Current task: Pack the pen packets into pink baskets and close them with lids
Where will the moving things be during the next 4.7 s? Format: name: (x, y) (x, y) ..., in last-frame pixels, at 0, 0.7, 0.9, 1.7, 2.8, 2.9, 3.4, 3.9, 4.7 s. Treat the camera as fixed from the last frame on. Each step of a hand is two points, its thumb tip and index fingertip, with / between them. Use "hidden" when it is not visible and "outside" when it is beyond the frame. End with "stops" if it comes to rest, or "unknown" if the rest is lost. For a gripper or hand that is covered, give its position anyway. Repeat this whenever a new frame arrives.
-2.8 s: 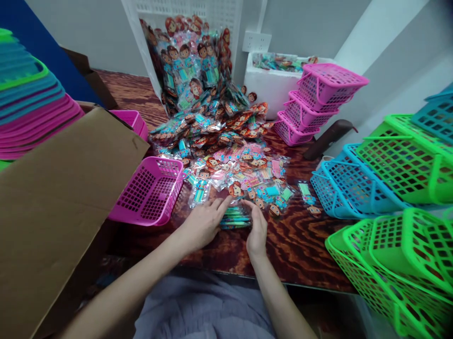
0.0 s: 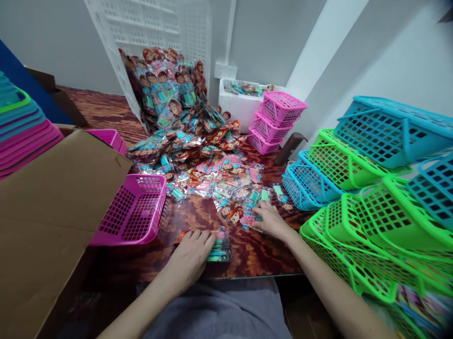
stack of green pen packets: (209, 246) (219, 256) (220, 257) (222, 251) (221, 253) (220, 254) (221, 256) (220, 258) (222, 254)
pink pen packet: (239, 218) (223, 217) (222, 230) hidden hidden hidden hidden hidden hidden
pink pen packet: hidden hidden hidden (219, 167) (197, 176) (197, 188) (203, 208) (202, 210) hidden
left hand: (200, 256)/(216, 238) (212, 262)/(226, 247) (215, 262)/(225, 246) (215, 265)/(225, 237) (217, 264)/(224, 238) (216, 264)/(224, 238) (214, 266)/(223, 242) (215, 265)/(222, 242) (218, 254)/(221, 226)
right hand: (252, 224)/(250, 215) (233, 225)/(227, 213) (225, 233)/(217, 228) (226, 165)/(221, 166) (203, 187)/(196, 182) (205, 203)/(200, 196) (215, 213)/(214, 210) (217, 215)/(214, 212) (222, 253)/(213, 237)

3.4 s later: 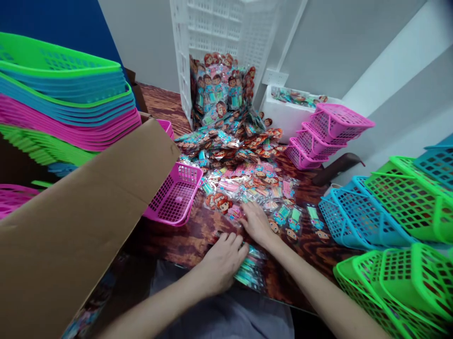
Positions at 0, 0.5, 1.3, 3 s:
stack of green pen packets: (242, 262) (241, 264) (245, 260) (213, 228)
left hand: (234, 270)/(246, 248) (235, 269)/(246, 248) (239, 259)/(247, 232) (211, 215)/(216, 212)
right hand: (241, 217)/(240, 213) (244, 220)/(241, 215) (246, 260)/(238, 240) (234, 208)/(223, 195)

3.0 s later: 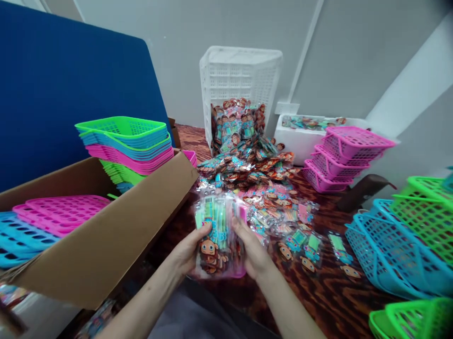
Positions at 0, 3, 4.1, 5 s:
stack of green pen packets: (217, 237) (235, 236) stops
pink plastic basket: (230, 243) (233, 233) stops
right hand: (232, 220)/(228, 210) (245, 231)/(242, 222) (252, 226)/(254, 212) (244, 232)/(236, 221)

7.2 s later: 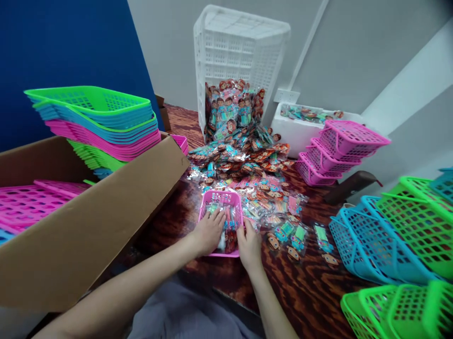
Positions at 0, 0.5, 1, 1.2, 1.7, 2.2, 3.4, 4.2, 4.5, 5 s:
stack of green pen packets: (221, 226) (183, 205) stops
pink plastic basket: (221, 223) (193, 222) (185, 204) (182, 204) stops
stack of pink pen packets: hidden hidden hidden hidden hidden hidden (248, 256) (260, 264) (254, 258) (236, 264)
left hand: (218, 234)/(227, 218) (177, 215)/(180, 203) (195, 209)/(193, 194) (234, 214)/(236, 201) (251, 178)/(242, 178) (256, 181)/(250, 181) (257, 232)/(249, 228) (245, 255)/(247, 250) (241, 259)/(245, 243) (227, 265)/(230, 268)
right hand: (241, 226)/(236, 220) (209, 234)/(210, 219) (257, 209)/(252, 206) (281, 192)/(280, 190) (264, 182)/(271, 184) unknown

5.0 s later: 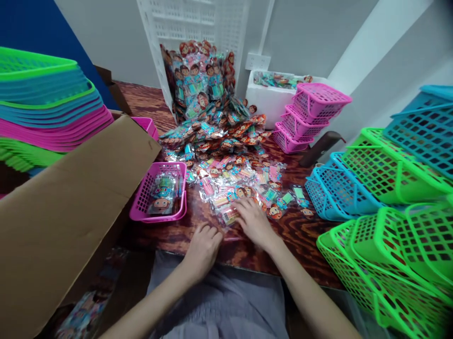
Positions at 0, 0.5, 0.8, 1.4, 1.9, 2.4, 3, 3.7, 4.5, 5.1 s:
stack of pink pen packets: (228, 237) (228, 247) (225, 246) (219, 245) (225, 246) (227, 245) (233, 261) (230, 257) (227, 248) (226, 248)
yellow pen packet: (234, 215) (222, 216) (226, 219) (225, 235) (225, 240) (229, 238) hidden hidden hidden hidden
pink and yellow pen packet: hidden hidden hidden hidden hidden hidden (228, 211) (228, 211) (223, 204) (216, 214)
left hand: (220, 240)/(223, 242) (215, 240)/(216, 243) (207, 242)/(214, 231) (209, 244)/(214, 230) (214, 244)/(217, 241) (222, 243)/(220, 224) (222, 248)/(233, 235) (222, 251)/(225, 251) (219, 247)/(224, 244) (217, 246)/(223, 243)
right hand: (236, 220)/(229, 214) (231, 214)/(225, 208) (231, 215)/(226, 211) (227, 240)/(225, 226) (233, 238)/(223, 231) (233, 248)/(230, 230) (233, 248)/(227, 254) (233, 241)/(231, 244) (233, 210)/(233, 204) (234, 220)/(228, 220)

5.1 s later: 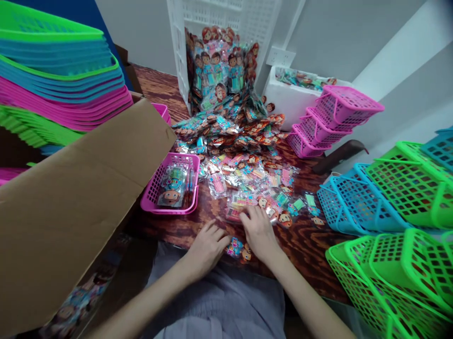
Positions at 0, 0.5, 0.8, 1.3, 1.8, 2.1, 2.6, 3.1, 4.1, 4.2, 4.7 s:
pink and yellow pen packet: (239, 215) (238, 230) (234, 232) (256, 222) (251, 223) (233, 228) hidden hidden hidden hidden hidden
pink pen packet: hidden hidden hidden hidden hidden hidden (256, 228) (234, 235) hidden hidden hidden
pink pen packet: hidden hidden hidden hidden hidden hidden hidden (251, 210) (251, 216) (251, 219) (248, 222)
left hand: (226, 245)/(232, 242) (216, 246)/(226, 240) (209, 246)/(224, 239) (218, 246)/(227, 240) (217, 247)/(228, 243) (214, 246)/(227, 236) (216, 251)/(231, 235) (217, 247)/(229, 239) (216, 253)/(234, 234) (216, 252)/(234, 234) (216, 247)/(235, 233)
right hand: (245, 220)/(239, 219) (244, 235)/(239, 208) (244, 238)/(234, 214) (261, 219)/(253, 210) (258, 222)/(252, 212) (239, 234)/(234, 223) (251, 203)/(249, 195) (236, 235)/(233, 240) (257, 222)/(248, 212) (254, 225)/(246, 216) (257, 228)/(250, 222)

